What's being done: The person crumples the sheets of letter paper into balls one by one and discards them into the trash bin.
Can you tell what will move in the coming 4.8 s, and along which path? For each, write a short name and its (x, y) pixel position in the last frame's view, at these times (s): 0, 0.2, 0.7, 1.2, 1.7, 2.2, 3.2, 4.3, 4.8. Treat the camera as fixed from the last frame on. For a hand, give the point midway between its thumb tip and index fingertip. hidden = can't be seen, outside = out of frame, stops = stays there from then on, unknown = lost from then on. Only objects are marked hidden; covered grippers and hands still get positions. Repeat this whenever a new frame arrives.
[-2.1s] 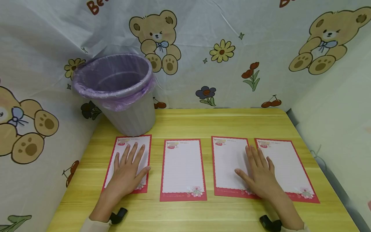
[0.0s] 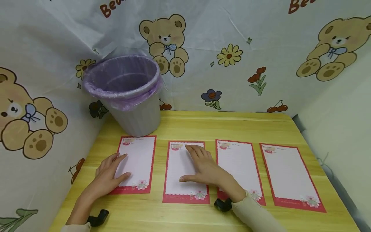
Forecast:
red-bordered letter paper: (134, 164) (134, 164) (134, 164) (136, 167) (135, 167) (136, 168) (143, 163) (163, 157) (175, 157)
left hand: (130, 166) (130, 166) (129, 167) (130, 169) (124, 171) (125, 170) (132, 163) (150, 156) (161, 154)
right hand: (185, 163) (176, 163) (160, 163) (153, 167) (155, 167) (153, 169) (161, 159) (182, 157) (196, 156)

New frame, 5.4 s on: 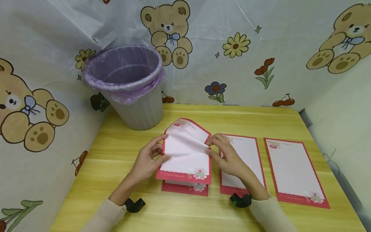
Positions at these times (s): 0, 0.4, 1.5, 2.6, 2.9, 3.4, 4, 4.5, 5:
red-bordered letter paper: (186, 151) (192, 155) (193, 151) (196, 156) (195, 156) stops
left hand: (171, 147) (178, 149) (182, 152) (186, 149) (186, 151) (193, 153) (191, 150) (189, 147) (192, 150)
right hand: (208, 152) (214, 155) (219, 150) (217, 141) (212, 140) (203, 144) (198, 155) (198, 161) (202, 157)

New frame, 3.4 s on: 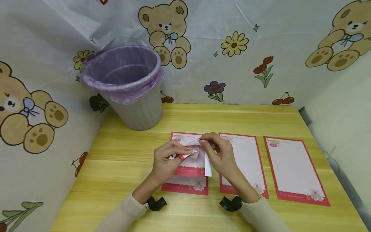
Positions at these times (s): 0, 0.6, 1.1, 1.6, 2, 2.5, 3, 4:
red-bordered letter paper: (193, 157) (192, 157) (192, 158) (192, 157) (194, 153) (198, 150) (199, 150) (196, 146)
left hand: (192, 153) (190, 149) (188, 146) (191, 149) (193, 147) (195, 151) (193, 152) (184, 144)
right hand: (202, 143) (198, 155) (197, 160) (201, 157) (205, 153) (210, 148) (207, 151) (204, 151)

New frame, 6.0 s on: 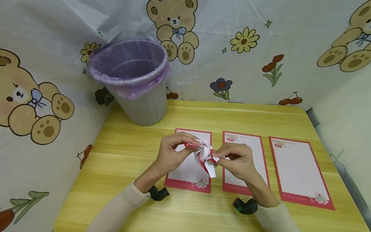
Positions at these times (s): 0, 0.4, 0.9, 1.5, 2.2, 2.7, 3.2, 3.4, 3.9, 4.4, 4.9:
red-bordered letter paper: (205, 155) (209, 152) (211, 149) (210, 147) (206, 137) (202, 136) (206, 143) (207, 146) (206, 143) stops
left hand: (201, 147) (206, 149) (208, 151) (208, 150) (206, 141) (200, 137) (203, 143) (204, 144) (201, 143) (201, 148) (200, 147)
right hand: (217, 159) (219, 151) (215, 146) (214, 144) (213, 138) (212, 143) (216, 144) (212, 145) (211, 147) (208, 148) (208, 144)

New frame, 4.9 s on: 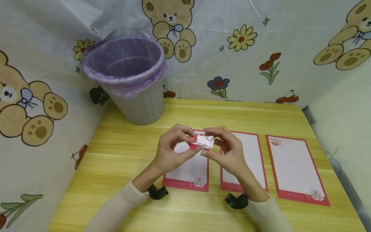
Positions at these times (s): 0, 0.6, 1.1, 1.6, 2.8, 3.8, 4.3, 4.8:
red-bordered letter paper: (202, 142) (201, 140) (200, 143) (202, 140) (198, 146) (191, 141) (184, 138) (177, 135)
left hand: (198, 147) (197, 146) (198, 147) (204, 147) (198, 151) (190, 146) (183, 143) (176, 141)
right hand: (206, 143) (207, 142) (206, 143) (211, 140) (205, 146) (202, 140) (203, 136) (204, 132)

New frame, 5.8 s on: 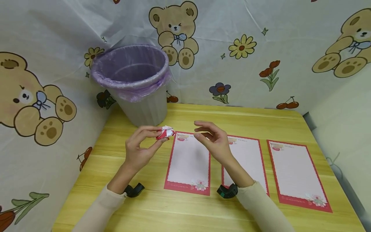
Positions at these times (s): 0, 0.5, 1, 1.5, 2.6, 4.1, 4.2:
red-bordered letter paper: (166, 133) (160, 131) (156, 130) (151, 126) (142, 116) (124, 90) (123, 88)
left hand: (166, 138) (159, 136) (156, 134) (151, 129) (143, 118) (125, 91) (124, 89)
right hand: (199, 130) (199, 124) (197, 119) (195, 114) (189, 103) (180, 92) (179, 91)

